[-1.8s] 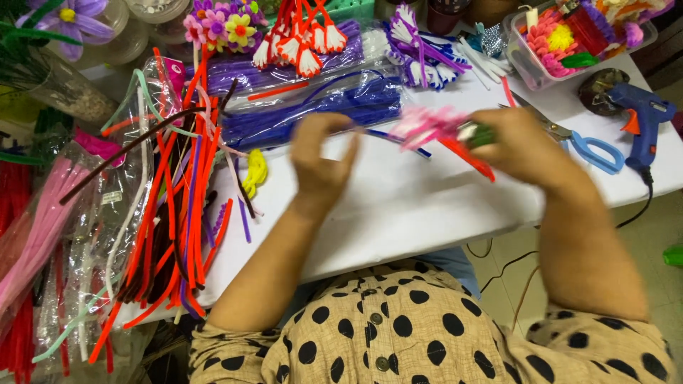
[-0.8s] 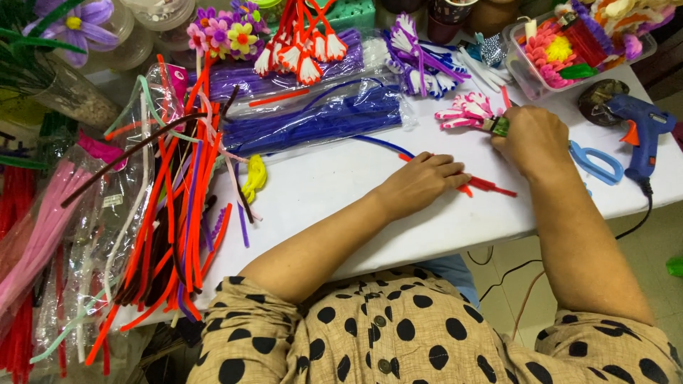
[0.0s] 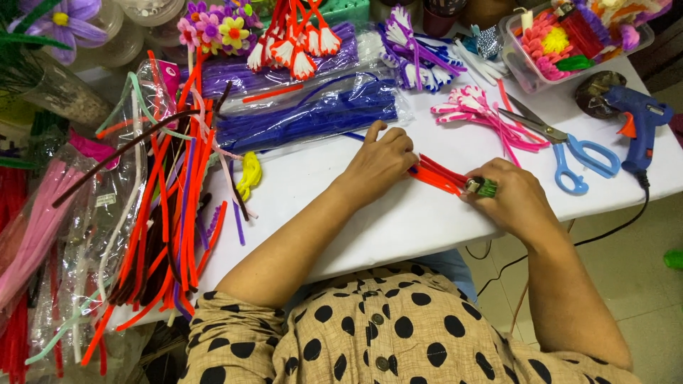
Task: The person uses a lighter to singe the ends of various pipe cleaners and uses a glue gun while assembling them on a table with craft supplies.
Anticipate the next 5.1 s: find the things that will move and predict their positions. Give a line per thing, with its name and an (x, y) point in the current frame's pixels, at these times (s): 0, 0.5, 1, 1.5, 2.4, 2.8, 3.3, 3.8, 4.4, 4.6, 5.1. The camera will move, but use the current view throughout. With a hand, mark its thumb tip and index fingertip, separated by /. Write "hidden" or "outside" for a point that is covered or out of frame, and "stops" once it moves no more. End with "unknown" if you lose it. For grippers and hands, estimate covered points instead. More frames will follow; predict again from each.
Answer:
green lighter: (482, 188) (509, 188) (482, 183) (482, 182) (437, 165) (445, 166) stops
blue glue gun: (640, 119) (640, 119) (640, 119) (640, 119) (640, 119) (640, 116) (670, 113) (540, 114) (520, 118) (529, 124) (682, 95)
bunch of short orange pipe cleaners: (435, 180) (446, 190) (432, 178) (437, 195) (307, 166) stops
bunch of short dark red pipe cleaners: (446, 174) (463, 187) (451, 176) (455, 169) (396, 179) stops
single short red pipe cleaner: (440, 167) (453, 173) (452, 162) (451, 163) (378, 168) stops
left hand: (411, 167)/(409, 163) (428, 173)/(419, 179) (368, 130)/(377, 128) (422, 190)/(422, 183) (288, 172)/(294, 168) (287, 172)/(293, 160) stops
right hand: (461, 200)/(464, 180) (481, 193)/(482, 173) (468, 186)/(463, 178) (474, 185)/(469, 176) (443, 174)/(442, 158) (629, 139)/(641, 150) (629, 150)/(656, 132) (527, 177)/(523, 131) (506, 184)/(497, 139) (518, 181)/(514, 133) (639, 119)/(644, 100)

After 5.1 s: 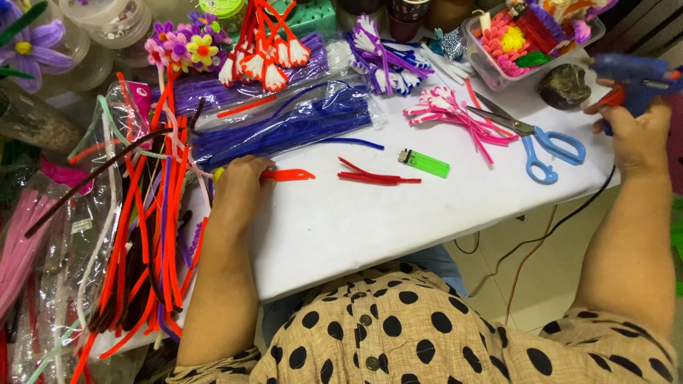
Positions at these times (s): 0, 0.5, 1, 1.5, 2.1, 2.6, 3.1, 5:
blue glue gun: (638, 79) (582, 99) (616, 107) (602, 112) (616, 101) (604, 107) (599, 107) (594, 92)
bunch of short orange pipe cleaners: (286, 175) (286, 174) (285, 175) (284, 175) (286, 176) (287, 176) (285, 176) (281, 157)
dark stone: (563, 86) (560, 82) (556, 103) stops
left hand: (268, 180)/(274, 165) (266, 181)/(273, 165) (265, 181)/(272, 166) (267, 182)/(272, 166) (269, 181)/(274, 166) (269, 182)/(274, 166) (271, 184)/(273, 163) (288, 175)/(283, 158)
right hand: (602, 104)/(605, 86) (566, 124)/(570, 97) (584, 129)/(584, 111) (574, 138)/(583, 130) (590, 128)/(615, 141) (583, 135)/(608, 145) (586, 137)/(603, 130) unknown

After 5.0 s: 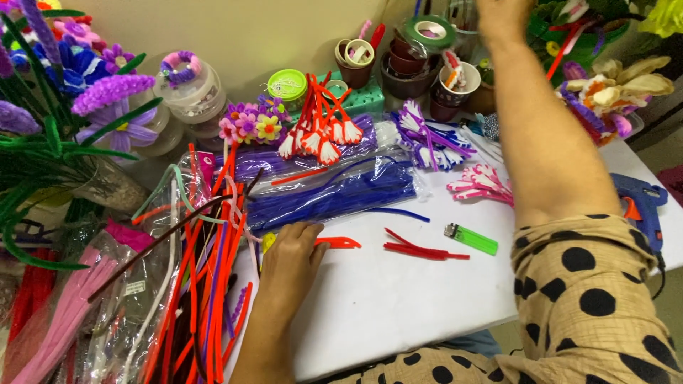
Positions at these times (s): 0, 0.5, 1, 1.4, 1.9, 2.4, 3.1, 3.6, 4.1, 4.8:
bunch of short orange pipe cleaners: (335, 243) (341, 239) (329, 259) stops
roll of green floral tape: (430, 32) (432, 118) (434, 200) (421, 199) (428, 179) (368, 43) (382, 31) (392, 24) stops
dark patterned paper cup of scraps: (456, 85) (450, 102) (444, 121) stops
left hand: (325, 247)/(322, 230) (327, 247)/(323, 231) (346, 244)/(344, 223) (375, 249)/(376, 228) (379, 278)/(379, 257) (328, 289)/(328, 276) (326, 288)/(325, 277) (329, 290)/(329, 279) (327, 290)/(328, 279) (323, 288)/(324, 276)

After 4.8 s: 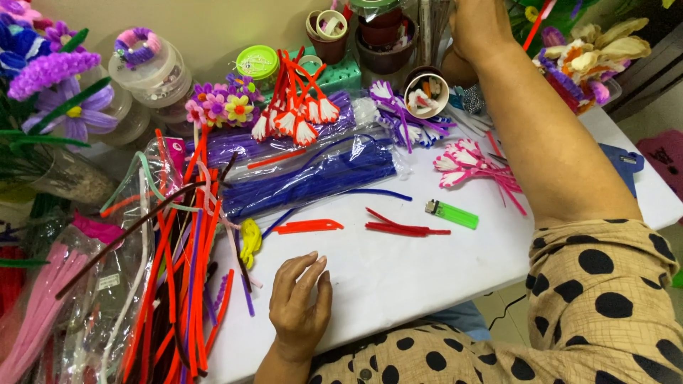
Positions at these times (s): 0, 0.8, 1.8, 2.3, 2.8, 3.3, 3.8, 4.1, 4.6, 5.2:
single short red pipe cleaner: (385, 220) (376, 220) (333, 184) (336, 191) (351, 209) (350, 203) (356, 205) (356, 237) (355, 229) (354, 236)
left hand: (321, 271)/(322, 259) (352, 200)/(351, 188) (304, 181)/(304, 182) (310, 192)/(305, 189) (343, 213)/(346, 205) (345, 212)/(346, 198) (352, 213)/(352, 199) (358, 212)/(358, 194) (362, 207)/(359, 197) (362, 210)/(359, 201)
right hand: (449, 18)/(457, 18) (382, 219)/(387, 219) (359, 165)/(352, 162) (364, 188)/(362, 186) (358, 199)/(356, 201) (364, 194)/(358, 189) (365, 193)/(361, 193) (363, 188)/(363, 192) (364, 183)/(360, 185) (358, 193)/(357, 194)

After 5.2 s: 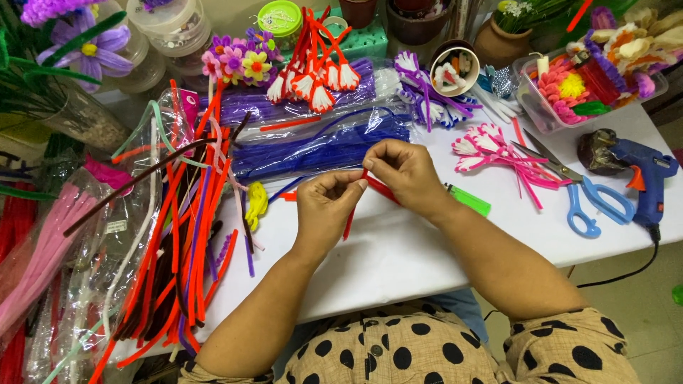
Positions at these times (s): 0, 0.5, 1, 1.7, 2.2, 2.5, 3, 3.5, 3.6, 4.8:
single short red pipe cleaner: (354, 205) (352, 193) (352, 212) (349, 209) (349, 199) (346, 206) (367, 205) (359, 170) stops
left hand: (366, 181)/(364, 171) (358, 182)/(358, 171) (361, 180)/(363, 167) (364, 182)/(362, 173) (358, 182)/(358, 174) (357, 183)/(358, 176) (364, 179)/(365, 169) (348, 167)/(354, 171) (348, 165)/(354, 171) (355, 170)/(355, 169)

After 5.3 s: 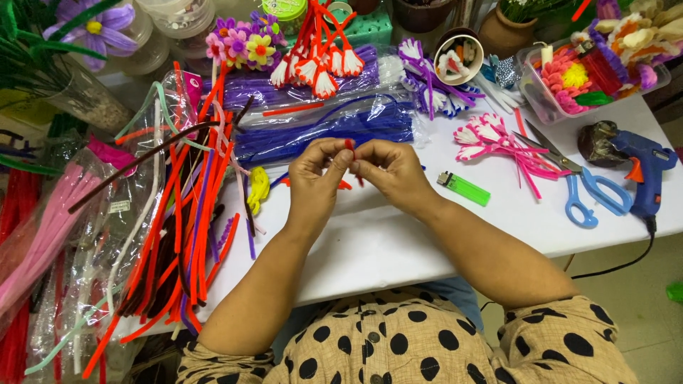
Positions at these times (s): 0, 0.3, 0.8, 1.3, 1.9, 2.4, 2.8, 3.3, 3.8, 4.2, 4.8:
green lighter: (464, 189) (464, 189) (464, 189) (464, 189) (464, 189) (457, 181) (434, 143) (347, 144) (366, 163) (357, 165) (368, 156)
single short red pipe cleaner: (352, 155) (354, 144) (353, 152) (365, 152) (367, 148) (364, 120) (349, 113) (345, 104) (374, 122) stops
left hand: (350, 150)/(350, 142) (342, 148)/(338, 138) (341, 148)/(337, 150) (346, 151)/(343, 154) (347, 151)/(345, 152) (328, 132)/(329, 133) (313, 126)/(315, 128) (312, 124)/(314, 126) (336, 137)/(335, 138) (341, 140)/(339, 142) (341, 140)/(339, 144)
right hand: (349, 165)/(348, 161) (364, 149)/(362, 151) (369, 152)/(362, 151) (385, 152)/(382, 152) (386, 149)/(383, 147) (461, 188)/(466, 177) (415, 161)/(425, 139) (344, 154)/(332, 142) (365, 142)/(362, 172) (357, 145)/(353, 174) (369, 133)/(362, 165)

